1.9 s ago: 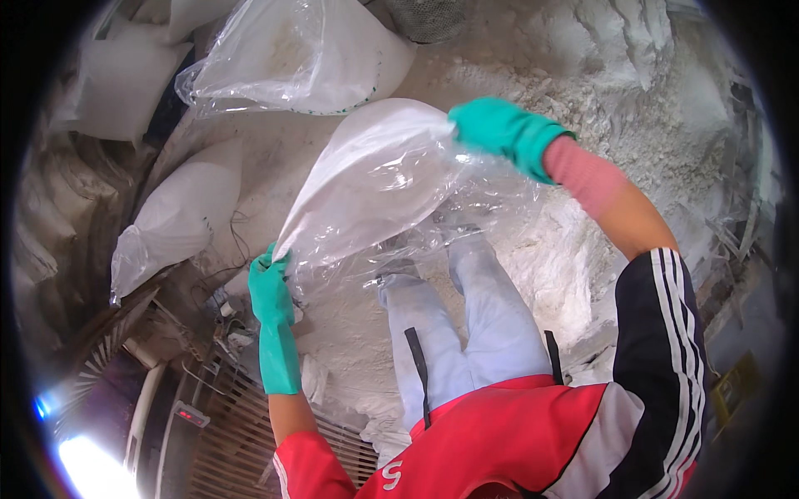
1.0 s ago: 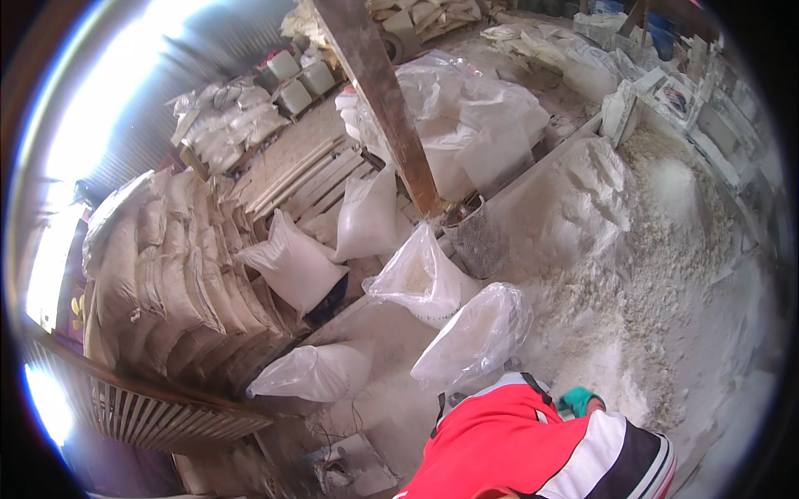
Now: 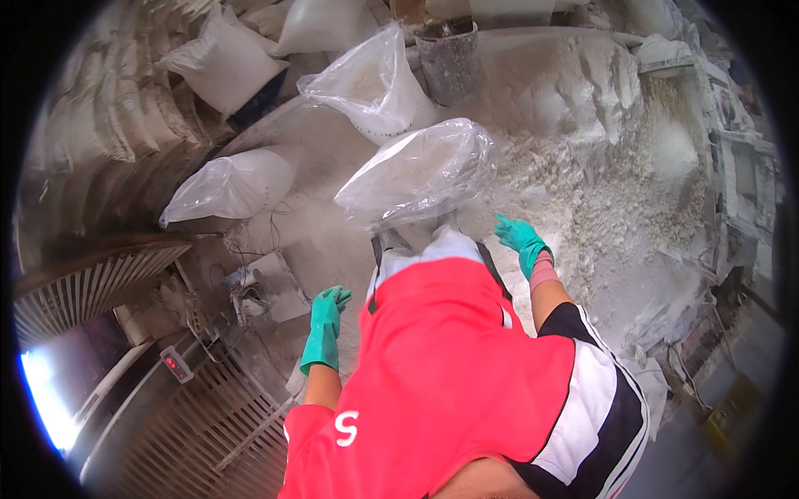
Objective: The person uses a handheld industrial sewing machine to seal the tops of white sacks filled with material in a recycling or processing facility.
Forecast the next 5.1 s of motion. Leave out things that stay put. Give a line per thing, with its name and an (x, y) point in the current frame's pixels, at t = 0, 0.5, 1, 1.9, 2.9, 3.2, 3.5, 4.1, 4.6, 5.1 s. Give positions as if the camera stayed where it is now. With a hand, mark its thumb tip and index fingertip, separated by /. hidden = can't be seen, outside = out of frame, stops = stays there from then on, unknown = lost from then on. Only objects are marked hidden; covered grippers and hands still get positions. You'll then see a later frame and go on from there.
left hand: (336, 288)/(341, 286) (367, 199)/(362, 202) (356, 234)/(356, 223) (365, 212)/(366, 203) (351, 169)/(358, 154) (380, 200)/(389, 183) (415, 184)/(409, 180) (446, 187)/(442, 182) (381, 137)/(384, 115) (376, 146)/(366, 148)
right hand: (501, 218)/(496, 220) (460, 177)/(456, 174) (487, 212)/(483, 213) (416, 214)/(412, 205) (364, 140)/(358, 133) (533, 166)/(538, 151) (512, 223)/(513, 214) (436, 205)/(437, 188) (496, 136)/(491, 125) (413, 195)/(408, 191)

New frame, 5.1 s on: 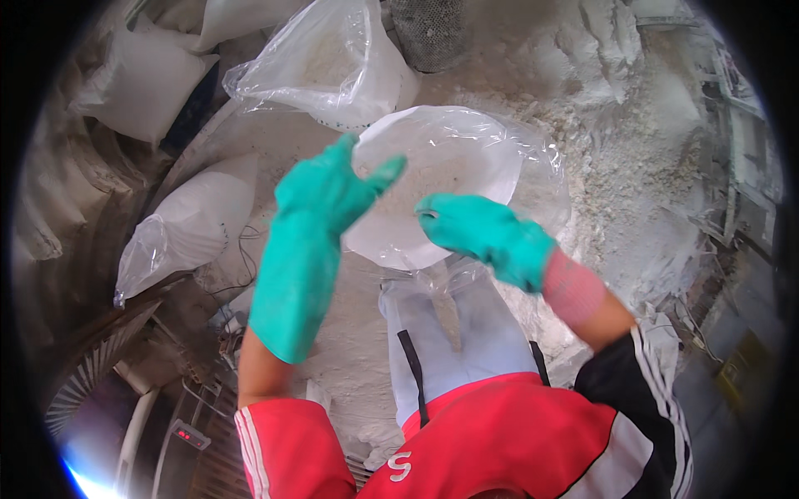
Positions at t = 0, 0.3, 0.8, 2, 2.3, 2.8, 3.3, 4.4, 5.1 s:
white woven sack with clear plastic liner: (437, 181) (458, 167) (418, 183) (443, 165) (418, 169) (420, 175) (434, 177) (441, 182) (407, 185)
left hand: (368, 152)/(351, 154) (343, 208)/(342, 205) (359, 262)/(355, 250) (287, 232)/(291, 211) (388, 172)/(379, 147) (342, 179)/(337, 169) (366, 168)/(357, 174) (341, 177)/(343, 174) (440, 185)/(436, 179)
right hand: (434, 219)/(423, 210) (402, 200)/(410, 189) (410, 219)/(407, 194) (443, 175)/(443, 171) (395, 180)/(392, 173) (401, 156)/(394, 148) (380, 185)/(375, 170) (416, 178)/(414, 164) (512, 179)/(511, 163)

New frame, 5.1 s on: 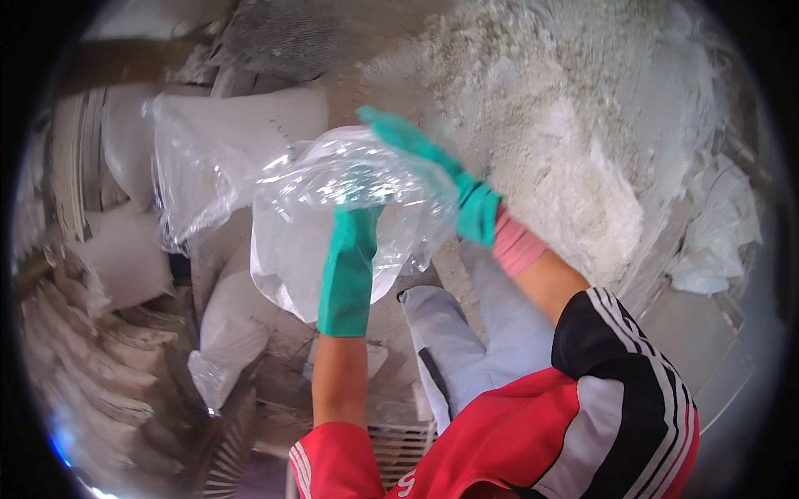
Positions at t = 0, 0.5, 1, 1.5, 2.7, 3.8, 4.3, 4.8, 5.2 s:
white woven sack with clear plastic liner: (343, 218) (340, 201) (349, 205) (352, 208) (355, 203) (347, 201) (347, 201) (340, 208) (342, 209)
left hand: (374, 196)/(370, 190) (358, 219)/(357, 216) (363, 223)/(362, 220) (387, 202)/(386, 200) (290, 260)/(287, 257) (381, 235)/(381, 224) (411, 188)/(404, 170) (377, 207)/(373, 193) (285, 282)/(281, 278)
right hand: (437, 139)/(429, 120) (451, 153)/(447, 126) (416, 192)/(405, 177) (403, 191)/(394, 188) (451, 150)/(448, 146) (444, 151)/(446, 150) (439, 159)/(440, 158) (433, 155)/(434, 159) (436, 144)/(440, 149)

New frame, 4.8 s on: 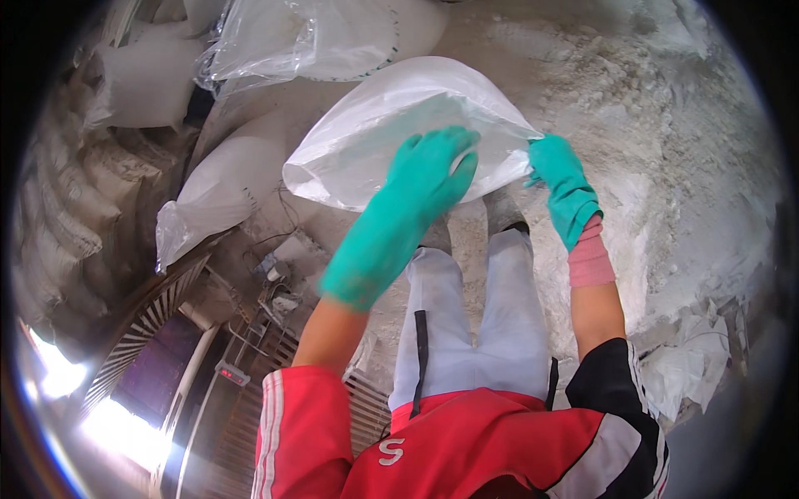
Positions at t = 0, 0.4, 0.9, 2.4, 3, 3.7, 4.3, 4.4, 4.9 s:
white woven sack with clear plastic liner: (406, 135) (405, 136) (419, 119) (425, 124) (419, 123) (420, 127) (420, 124) (418, 124) (405, 125)
left hand: (451, 158)/(454, 142) (303, 176)/(299, 169) (298, 146)/(308, 149) (305, 154)/(309, 157) (303, 165)/(307, 164) (305, 156)/(303, 163) (302, 157)/(298, 159) stops
right hand: (523, 143)/(519, 146) (531, 136)/(528, 141) (546, 145)/(546, 143) (548, 130)/(554, 130) (431, 161)/(423, 143) (553, 135)/(556, 109) (544, 135)/(548, 128) (550, 139)/(551, 120) (443, 105)/(436, 95)

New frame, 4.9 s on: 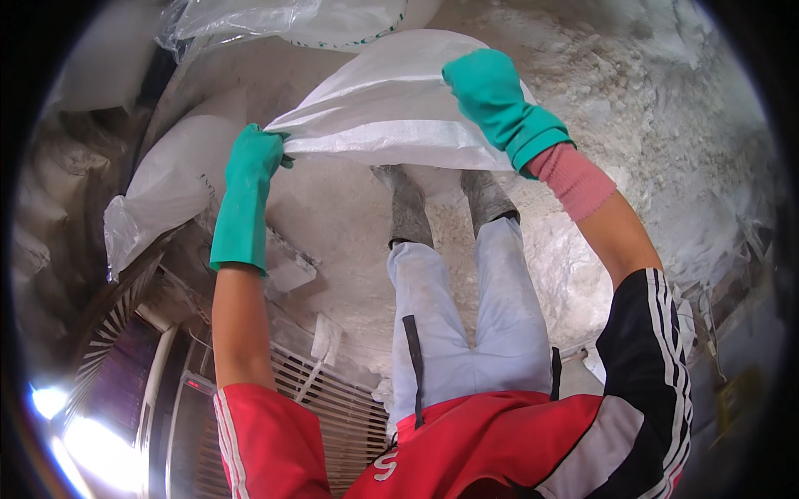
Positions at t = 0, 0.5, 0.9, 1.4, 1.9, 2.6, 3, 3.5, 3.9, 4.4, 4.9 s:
white woven sack with clear plastic liner: (406, 104) (410, 108) (408, 106) (410, 107) (416, 106) (417, 110) (424, 105) (427, 119) (429, 117) (396, 123) (401, 134)
left hand: (281, 133)/(272, 137) (285, 127)/(291, 124) (317, 128)/(295, 87) (322, 120)/(315, 107) (377, 141)/(378, 86) (416, 185)/(422, 149) (394, 109)/(381, 97) (327, 78)/(313, 79) (316, 76)/(298, 77) (262, 69)/(271, 53) (259, 191)/(270, 145)
right hand: (451, 85)/(445, 73) (445, 111)/(448, 110) (464, 94)/(463, 92) (447, 107)/(449, 105) (457, 117)/(453, 91) (469, 91)/(458, 72) (447, 113)/(446, 87) (437, 149)/(438, 120) (369, 111)/(373, 91) (363, 197)/(319, 169) (462, 134)/(465, 88)

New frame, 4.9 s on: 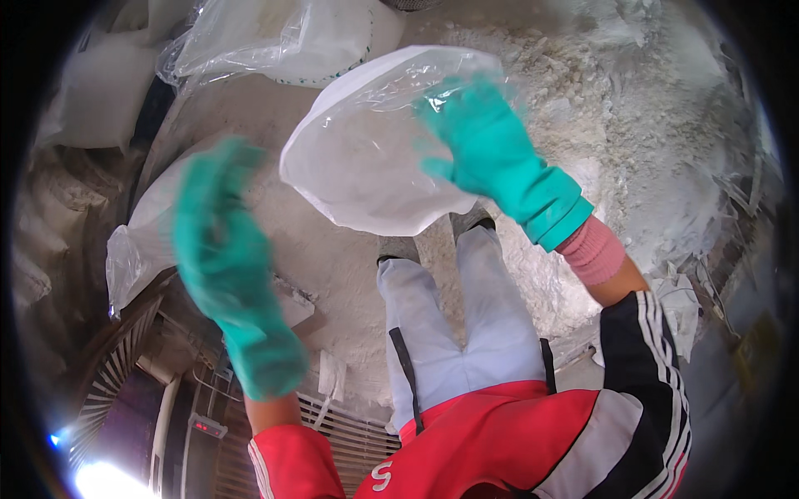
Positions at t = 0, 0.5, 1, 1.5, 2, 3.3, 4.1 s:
white woven sack with clear plastic liner: (387, 140) (409, 133) (415, 142) (383, 163) (309, 189) (371, 149) (363, 158)
left hand: (269, 194)/(277, 154) (403, 162)/(418, 148) (337, 206)/(331, 201) (288, 289)/(282, 279) (299, 237)/(278, 221) (316, 159)/(306, 150) (316, 154)/(317, 150)
right hand: (439, 136)/(436, 95) (538, 208)/(523, 191) (456, 168)/(453, 161) (565, 213)/(559, 192) (379, 242)/(347, 204) (362, 146)/(346, 140) (293, 194)/(266, 180)

